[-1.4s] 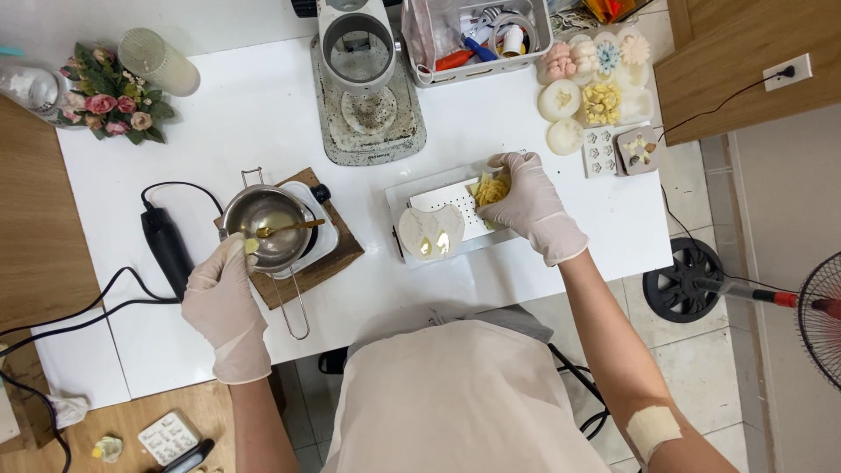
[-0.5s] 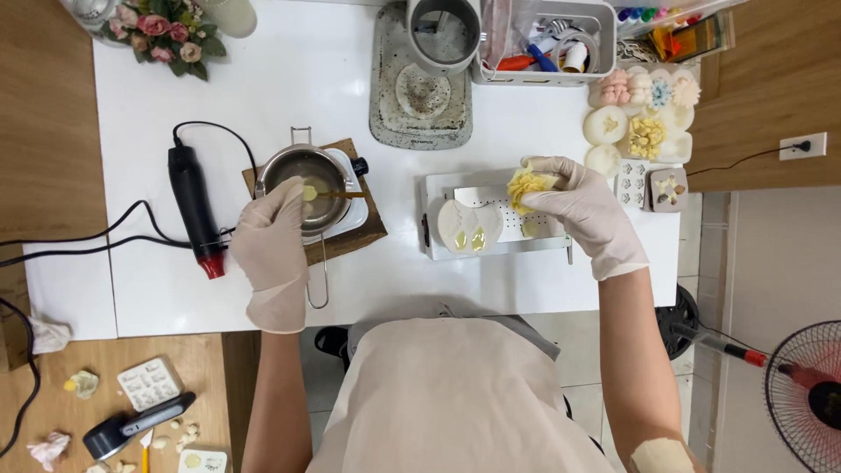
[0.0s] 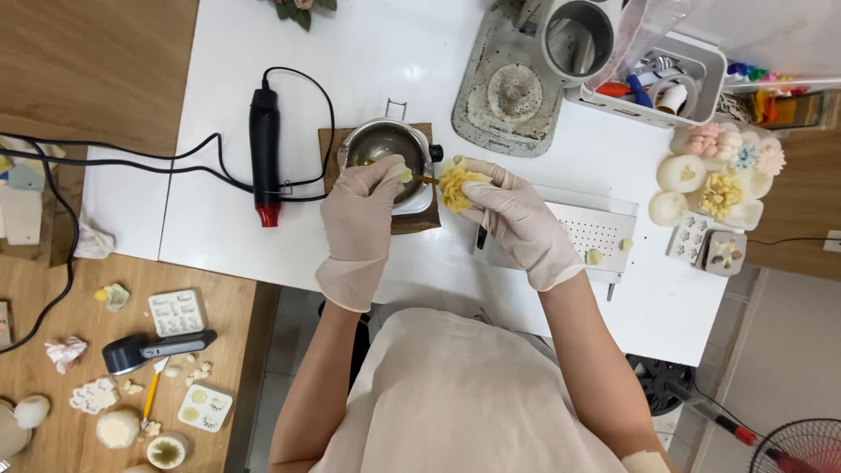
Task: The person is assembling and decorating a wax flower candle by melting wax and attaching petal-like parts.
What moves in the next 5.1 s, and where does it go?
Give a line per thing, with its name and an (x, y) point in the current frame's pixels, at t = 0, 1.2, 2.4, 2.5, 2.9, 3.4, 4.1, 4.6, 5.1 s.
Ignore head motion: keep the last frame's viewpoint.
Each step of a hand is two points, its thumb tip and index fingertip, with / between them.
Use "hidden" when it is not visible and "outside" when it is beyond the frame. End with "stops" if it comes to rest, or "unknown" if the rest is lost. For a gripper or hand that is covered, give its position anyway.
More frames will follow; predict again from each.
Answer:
yellow wax flower: (459, 185) (431, 176) (432, 174) (434, 174) (433, 174) (436, 173) (438, 175) (444, 180) (459, 204)
left hand: (400, 176)/(397, 160) (407, 173)/(404, 159) (388, 173)/(407, 174) (389, 172)/(408, 172) (389, 169)/(413, 162) (388, 165)/(416, 174) (410, 174)/(417, 173) (430, 184)/(431, 181) (445, 201)/(444, 192)
right hand: (472, 186)/(459, 164) (441, 178)/(436, 157) (443, 176)/(440, 156) (445, 175)/(441, 156) (444, 177)/(442, 158) (446, 178)/(446, 156) (441, 185)/(444, 158) (448, 194)/(450, 165) (493, 191)/(466, 182)

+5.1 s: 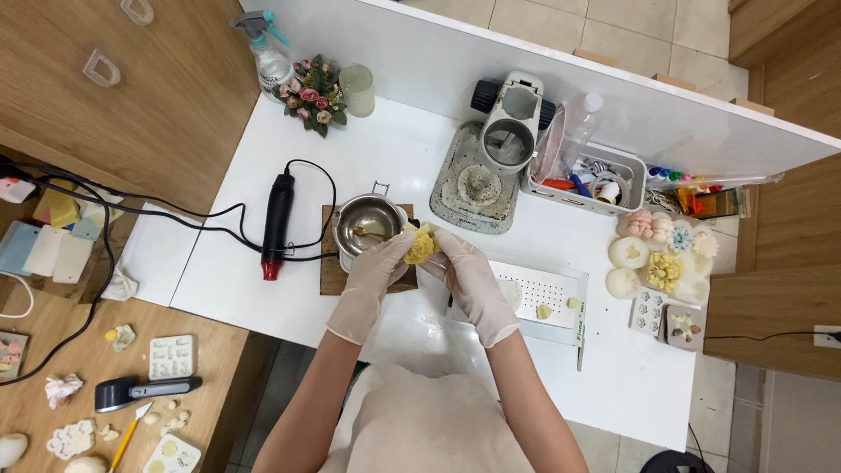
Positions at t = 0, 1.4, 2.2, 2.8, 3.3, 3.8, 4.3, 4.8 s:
yellow wax flower: (419, 244) (412, 232) (415, 225) stops
left hand: (407, 240)/(410, 238) (397, 223)/(402, 234) (390, 223)/(399, 223) (393, 225)/(399, 222) (392, 225)/(399, 223) (378, 209)/(399, 230) (405, 223)/(409, 220) (405, 225)/(407, 223)
right hand: (444, 232)/(426, 228) (415, 237)/(421, 218) (419, 226)/(425, 210) stops

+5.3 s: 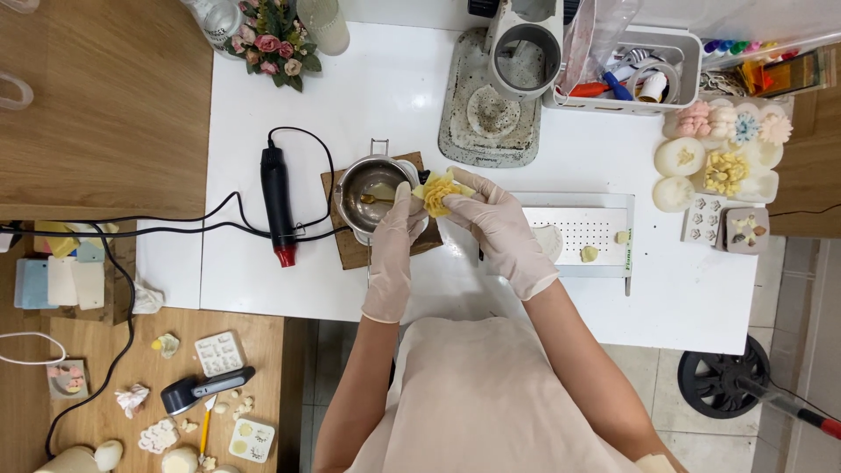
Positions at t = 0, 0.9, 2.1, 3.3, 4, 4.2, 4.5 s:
yellow wax flower: (439, 192) (440, 186) (600, 220) (584, 227) stops
metal tweezers: (628, 284) (628, 284) hidden hidden (625, 263) (643, 257) (698, 276)
left hand: (402, 190)/(424, 195) (389, 189)/(427, 190) (369, 199)/(390, 207) (359, 215)/(380, 218) (344, 216)/(362, 221) (350, 220)/(369, 214) (350, 219)/(361, 210)
right hand: (453, 199)/(454, 173) (459, 187)/(450, 168) (616, 227)/(619, 205) (591, 233)/(627, 205) (621, 271)/(628, 265) (633, 262)/(638, 265) (683, 278)/(695, 281)

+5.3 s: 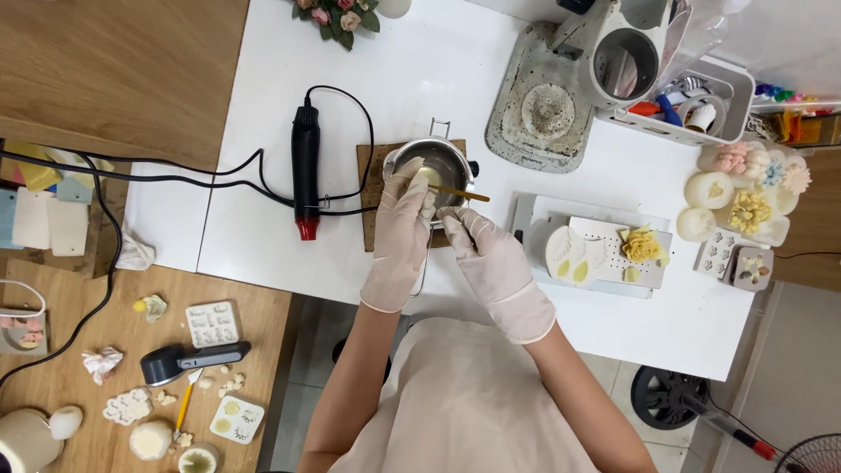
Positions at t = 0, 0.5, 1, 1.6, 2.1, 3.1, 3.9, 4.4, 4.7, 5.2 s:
metal tweezers: (439, 217) (445, 222) (440, 222) (447, 206) (445, 192) (435, 204) hidden hidden hidden hidden
left hand: (421, 182)/(420, 164) (438, 183)/(437, 160) (441, 195)/(445, 168) (426, 181)/(427, 160) (394, 166)/(407, 160) (420, 177)/(431, 172) (418, 165)/(431, 159) (414, 155)/(429, 149) (393, 199)/(434, 148) (412, 164)/(425, 153)
right hand: (450, 223)/(454, 212) (453, 230)/(454, 221) (449, 236)/(454, 236) (458, 222)/(456, 211) (455, 202)/(460, 197) (439, 211)/(446, 205) (439, 202)/(441, 189) (432, 195)/(431, 189) (435, 192)/(433, 183) (432, 202)/(431, 193)

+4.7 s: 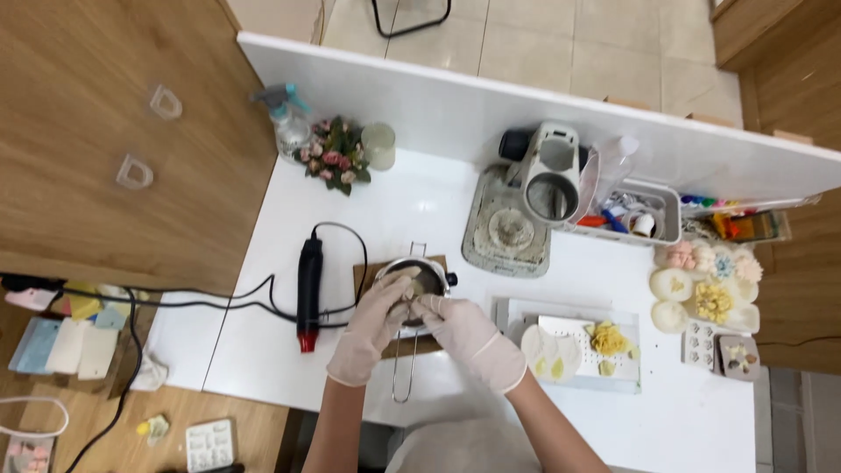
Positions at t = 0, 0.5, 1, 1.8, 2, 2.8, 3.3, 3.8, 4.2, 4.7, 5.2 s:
left hand: (380, 322)/(412, 279) (403, 288)/(413, 278) (388, 284)/(399, 296) (403, 293)/(409, 298) (404, 289)/(410, 304) (401, 290)/(406, 301) (402, 291)/(410, 303) (402, 289)/(412, 301) (400, 292)/(407, 284) (410, 299)/(418, 286) (396, 294)/(396, 275)
right hand: (420, 311)/(419, 303) (420, 319)/(419, 311) (427, 310)/(433, 306) (423, 317)/(430, 316) (423, 317)/(429, 315) (423, 315)/(426, 310) (425, 315)/(429, 311) (426, 313)/(430, 306) (427, 318)/(434, 317) stops

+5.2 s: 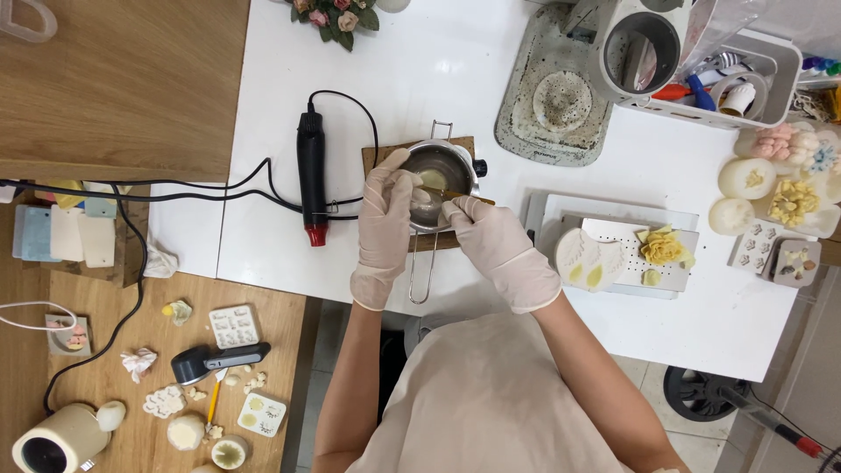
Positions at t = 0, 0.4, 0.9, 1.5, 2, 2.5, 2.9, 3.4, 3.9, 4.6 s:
left hand: (406, 180)/(406, 156) (415, 188)/(405, 144) (417, 187)/(423, 171) (409, 187)/(394, 144) (415, 189)/(398, 141) (418, 192)/(422, 175) (413, 192)/(403, 147) (414, 192)/(402, 148) (415, 191)/(402, 147) (419, 192)/(410, 145)
right hand: (449, 208)/(451, 209) (438, 216)/(447, 212) (437, 212)/(438, 213) (435, 210)/(427, 231) (438, 213)/(445, 213) (438, 218)/(447, 216) (441, 208)/(433, 222) (441, 215)/(448, 217) stops

